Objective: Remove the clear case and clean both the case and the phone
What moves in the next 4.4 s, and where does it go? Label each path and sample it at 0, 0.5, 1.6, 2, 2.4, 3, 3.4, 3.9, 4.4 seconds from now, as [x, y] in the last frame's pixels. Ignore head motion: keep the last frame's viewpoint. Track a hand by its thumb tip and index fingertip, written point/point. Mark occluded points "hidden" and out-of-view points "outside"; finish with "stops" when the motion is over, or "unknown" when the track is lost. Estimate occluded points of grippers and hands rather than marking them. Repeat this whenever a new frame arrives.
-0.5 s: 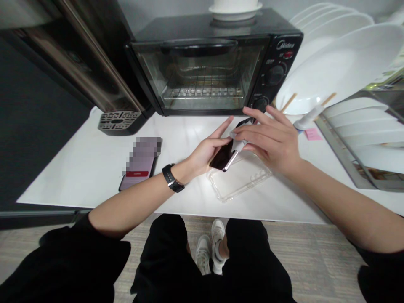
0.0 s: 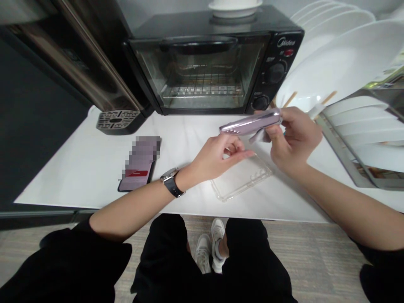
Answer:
lilac smartphone: [250, 123] [245, 119] [238, 138] [238, 136] [239, 132] [237, 134] [234, 135] stops
white cleaning wipe: [259, 136] [250, 137] [250, 134] [251, 133] [255, 124] [255, 126] [249, 128] [251, 129] [246, 130]
left hand: [257, 152]/[244, 154] [236, 132]/[235, 135] [239, 142]/[242, 135] [239, 142]/[239, 136] [239, 140]/[237, 133] [240, 140]/[236, 135] [240, 139]/[237, 132] [239, 138]/[235, 134] [238, 138]/[235, 135]
right hand: [267, 127]/[261, 115] [251, 127]/[243, 136] [254, 145]/[250, 125] [258, 144]/[254, 122] [261, 131]/[254, 109] [261, 133]/[257, 109] [256, 136]/[249, 113] [258, 136]/[251, 113] [253, 140]/[242, 119]

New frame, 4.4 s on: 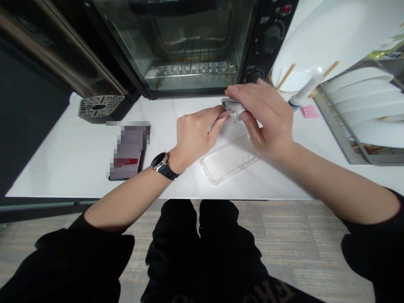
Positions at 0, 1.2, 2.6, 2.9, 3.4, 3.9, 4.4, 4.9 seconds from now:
lilac smartphone: [223, 115] [222, 120] [232, 112] [224, 122] [231, 112] [229, 125] [231, 119] [234, 112]
white cleaning wipe: [234, 107] [231, 116] [250, 102] [235, 115] [253, 100] [236, 122] [248, 109] [257, 104]
left hand: [228, 118]/[226, 116] [228, 120]/[221, 124] [231, 121]/[230, 116] [231, 125]/[221, 129] [230, 121]/[231, 112] [232, 126]/[223, 131] [234, 126]/[230, 121] [233, 125]/[232, 116]
right hand: [242, 118]/[228, 92] [241, 123]/[224, 98] [258, 113]/[240, 84] [248, 126]/[233, 99] [262, 114]/[248, 81] [245, 131]/[234, 105] [256, 126]/[243, 94] [266, 117]/[250, 90]

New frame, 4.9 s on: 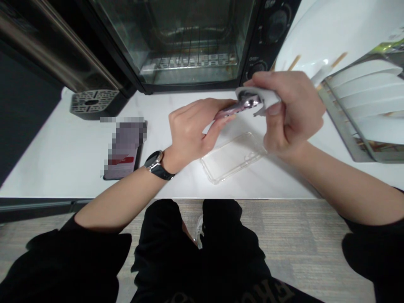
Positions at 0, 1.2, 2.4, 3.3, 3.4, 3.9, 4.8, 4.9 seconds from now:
lilac smartphone: [236, 107] [203, 92] [213, 110] [217, 117] [215, 111] [211, 109] [210, 109] [213, 111]
white cleaning wipe: [262, 97] [242, 104] [196, 109] [212, 91] [200, 106] [217, 85] [213, 92] [218, 86]
left hand: [234, 121]/[233, 111] [193, 63]/[227, 77] [202, 97]/[228, 96] [208, 95]/[232, 94] [202, 92]/[229, 95] [195, 89]/[224, 89] [193, 92]/[223, 88] [197, 93]/[228, 91]
right hand: [271, 111]/[255, 80] [250, 111]/[243, 80] [216, 157]/[197, 118] [218, 142]/[209, 94] [217, 151]/[200, 113] [222, 130]/[212, 94] [223, 131]/[211, 102] [223, 128]/[216, 95]

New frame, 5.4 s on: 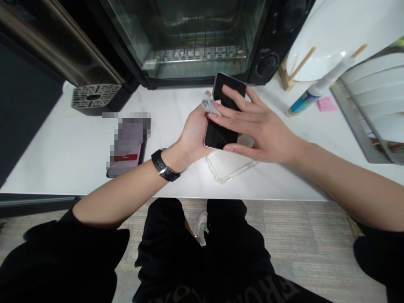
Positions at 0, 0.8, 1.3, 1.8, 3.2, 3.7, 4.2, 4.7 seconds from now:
lilac smartphone: [225, 112] [227, 121] [215, 105] [228, 122] [219, 109] [227, 116] [224, 113] [227, 116]
white cleaning wipe: [210, 106] [227, 80] [218, 106] [230, 80] [213, 124] [230, 81] [212, 128] [230, 78]
left hand: [213, 97]/[241, 96] [219, 96]/[244, 94] [198, 86]/[232, 84] [220, 95]/[245, 94] [203, 87]/[236, 89] [218, 91]/[245, 93] [207, 90]/[238, 93] [215, 93]/[244, 91]
right hand: [225, 149]/[208, 117] [229, 131]/[222, 90] [234, 129]/[216, 117] [232, 126]/[225, 90] [231, 139]/[212, 133] [234, 121]/[226, 90] [229, 145]/[213, 141] [234, 120]/[227, 89]

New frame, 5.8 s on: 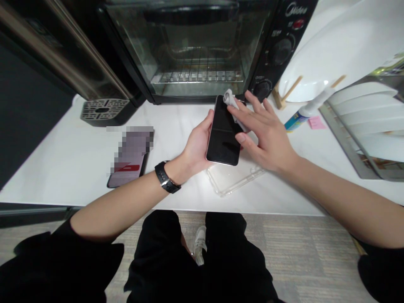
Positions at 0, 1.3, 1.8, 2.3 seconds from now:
lilac smartphone: hidden [229, 138] [216, 121] hidden
white cleaning wipe: [231, 101] [229, 101] [206, 144] [231, 96]
right hand: [235, 139]/[227, 107] [230, 145]/[224, 107] [227, 172]/[207, 152] [233, 140]/[227, 104]

